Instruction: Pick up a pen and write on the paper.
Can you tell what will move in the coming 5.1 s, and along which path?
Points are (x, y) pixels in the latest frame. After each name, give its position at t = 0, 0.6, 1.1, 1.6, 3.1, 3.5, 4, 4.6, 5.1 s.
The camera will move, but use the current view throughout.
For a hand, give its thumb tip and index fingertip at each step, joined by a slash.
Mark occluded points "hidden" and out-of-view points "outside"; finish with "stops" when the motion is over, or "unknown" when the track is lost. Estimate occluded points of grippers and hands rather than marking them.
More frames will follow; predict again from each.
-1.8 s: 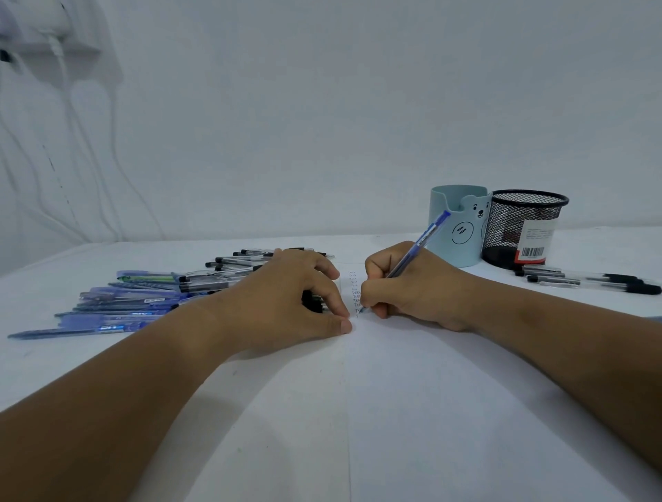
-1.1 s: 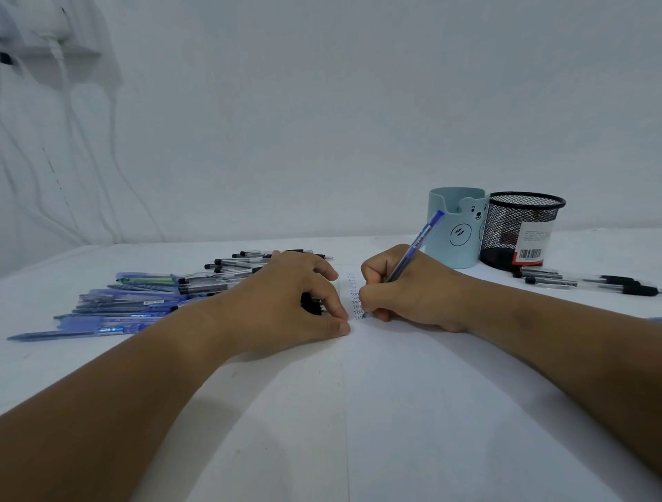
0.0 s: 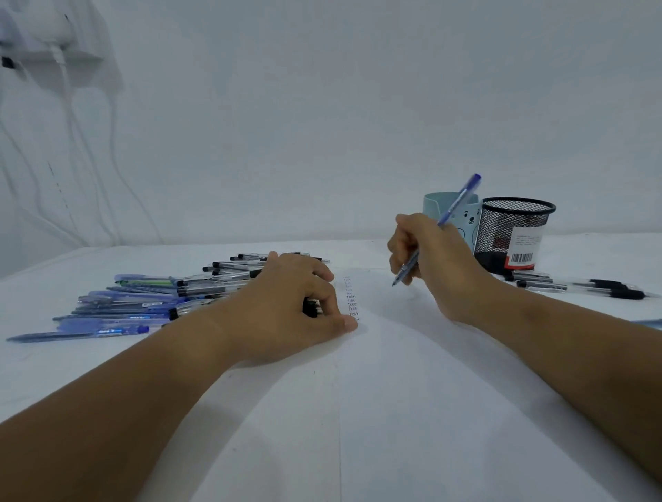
blue pen: (437, 230) (408, 256) (414, 241) (591, 301) hidden hidden hidden hidden hidden
clear pen with black grip: hidden hidden hidden hidden (226, 329) (226, 327) (253, 222) (331, 240) (356, 251)
left hand: (354, 321)/(329, 332) (354, 322)/(336, 326) (415, 337)/(401, 324) (424, 353)/(412, 342) (258, 334)/(252, 317) (260, 336)/(252, 319) (246, 203)/(251, 212) (300, 252)/(305, 250) (318, 279)/(320, 275)
right hand: (395, 215)/(403, 254) (382, 221)/(390, 241) (381, 237)/(383, 234) (575, 298)/(559, 299) (357, 319)/(350, 328) (356, 321)/(350, 328) (356, 314)/(348, 315) (391, 221)/(381, 230) (411, 211)/(361, 236)

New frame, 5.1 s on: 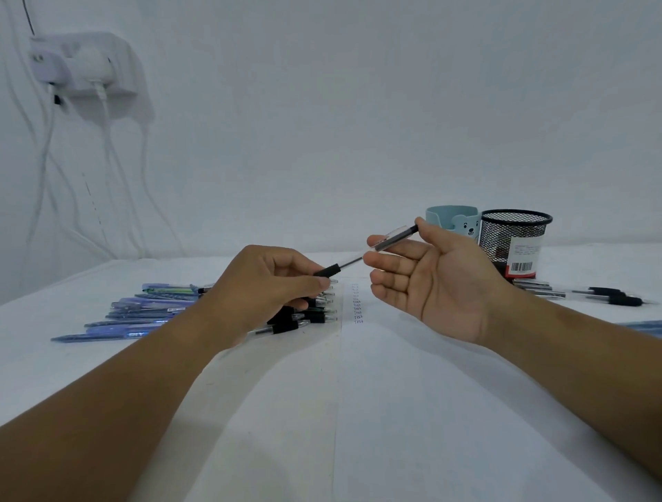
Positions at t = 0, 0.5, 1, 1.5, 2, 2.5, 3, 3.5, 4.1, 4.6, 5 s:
clear pen with black grip: (359, 259) (363, 259) (397, 267) (393, 272) (391, 275) (393, 275) (393, 274) (393, 274) (406, 261) (411, 264) (407, 267)
left hand: (325, 285)/(326, 280) (336, 284)/(335, 284) (342, 336)/(339, 334) (345, 340)/(342, 340) (347, 341)/(345, 339) (347, 341)/(344, 339) (346, 341)/(344, 339) (346, 340)/(342, 339) (348, 335)/(342, 339) (350, 342)/(349, 334) (357, 314)/(365, 320)
right hand: (409, 223)/(363, 245) (413, 207)/(355, 254) (359, 285)/(362, 298) (358, 309)/(364, 316) (355, 310)/(366, 320) (358, 308)/(367, 317) (361, 306)/(372, 316) (362, 307)/(375, 316) (365, 282)/(375, 298) (388, 242)/(393, 263) (387, 260)/(388, 273)

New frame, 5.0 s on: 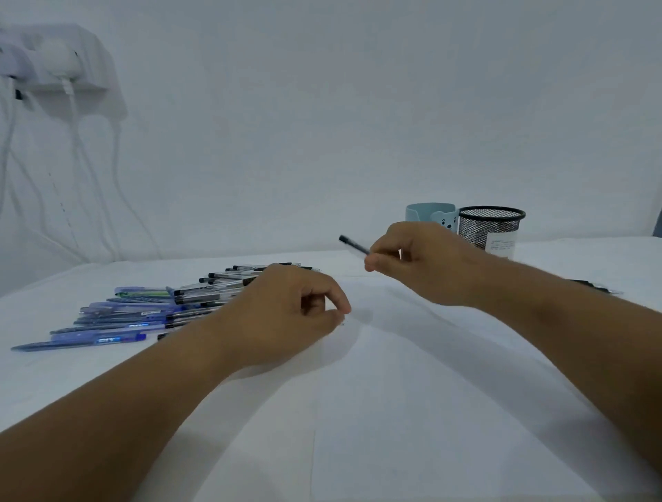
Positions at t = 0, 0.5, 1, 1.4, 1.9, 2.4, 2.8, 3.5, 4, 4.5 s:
clear pen with black grip: (387, 263) (520, 284) (541, 282) hidden hidden hidden hidden hidden hidden hidden
blue pen: (80, 343) (80, 343) (80, 343) (80, 343) (80, 343) (98, 346) (107, 339) (224, 255) (330, 270) (333, 264)
left hand: (338, 312)/(346, 318) (364, 325)/(376, 324) (355, 318)/(373, 311) (271, 288)/(289, 285) (143, 325)/(166, 310) (142, 348)/(153, 328) (139, 319)/(164, 304) (200, 186)/(192, 168) (287, 215)/(310, 219) (289, 207)/(311, 215)
right hand: (367, 257)/(368, 269) (507, 285)/(499, 282) (497, 265)/(501, 266) (363, 312)/(351, 315) (289, 340)/(300, 341) (291, 342)/(300, 345) (291, 343)/(300, 345) (294, 287)/(291, 292) (329, 280)/(348, 302) (334, 270)/(340, 283)

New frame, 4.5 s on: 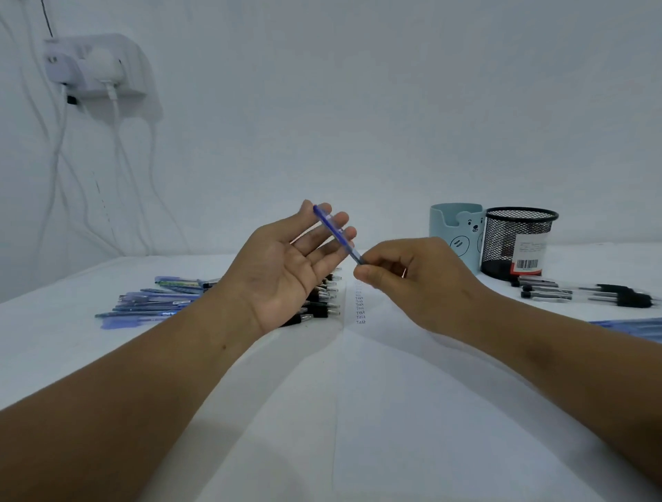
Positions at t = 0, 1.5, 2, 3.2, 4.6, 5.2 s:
blue pen: (358, 259) (399, 281) (401, 280) (406, 278) (617, 302) hidden
left hand: (314, 204)/(335, 213) (344, 340)/(347, 337) (342, 341)/(346, 339) (346, 340)/(345, 339) (413, 349)/(411, 321) (331, 302)/(344, 296)
right hand: (356, 267)/(363, 280) (358, 310)/(375, 313) (360, 308)/(380, 310) (366, 303)/(385, 302) (584, 311)/(557, 301) (406, 293)/(401, 298)

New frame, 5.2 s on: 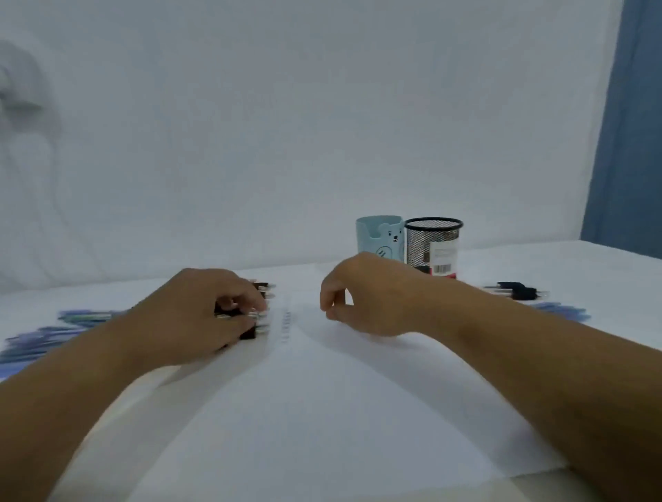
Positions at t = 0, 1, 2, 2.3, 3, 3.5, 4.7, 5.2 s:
clear pen with black grip: hidden (160, 361) (284, 273) (279, 278) (321, 281) (312, 290) stops
left hand: (252, 323)/(264, 315) (215, 354)/(212, 349) (258, 296)/(241, 300) (252, 303)/(233, 308) (256, 352)/(254, 347) (257, 367)/(258, 361) stops
right hand: (327, 306)/(324, 312) (283, 334)/(283, 342) (331, 231)/(297, 250) (324, 242)/(297, 254) (286, 297)/(284, 310) (279, 331)/(288, 333) (277, 329)/(290, 335) (280, 329)/(295, 333)

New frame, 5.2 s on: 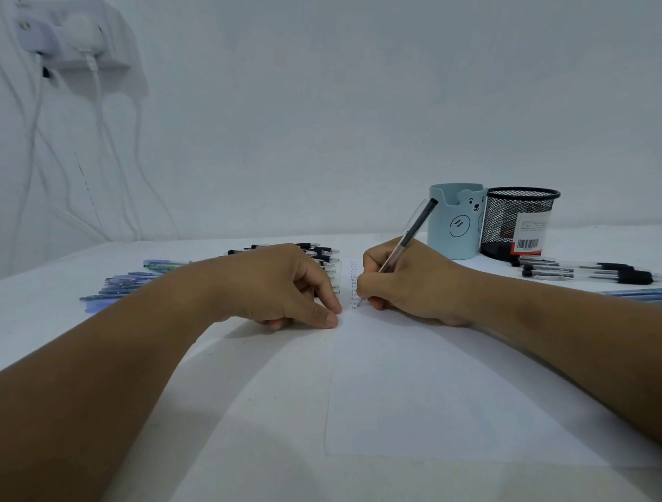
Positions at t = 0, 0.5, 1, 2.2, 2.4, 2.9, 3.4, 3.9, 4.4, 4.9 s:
clear pen with black grip: (397, 253) (399, 250) (406, 245) (516, 239) (562, 255) (578, 264) hidden hidden hidden hidden
blue pen: hidden hidden hidden hidden hidden hidden hidden (133, 301) (134, 300) (189, 209)
left hand: (335, 322)/(335, 318) (335, 322)/(335, 318) (339, 321)/(334, 320) (384, 300)/(384, 305) (377, 296)/(383, 297) (372, 292)/(378, 290) (252, 250)/(260, 253) (153, 290)/(176, 288) (166, 300)/(174, 297) (189, 209)/(204, 209)
right hand: (359, 289)/(378, 294) (360, 288)/(382, 292) (362, 272)/(383, 281) (496, 246)/(494, 236) (538, 261)/(537, 256) (553, 251)/(548, 242) (332, 291)/(337, 296) (307, 314)/(311, 322) (309, 316)/(312, 323) (312, 304)/(311, 303)

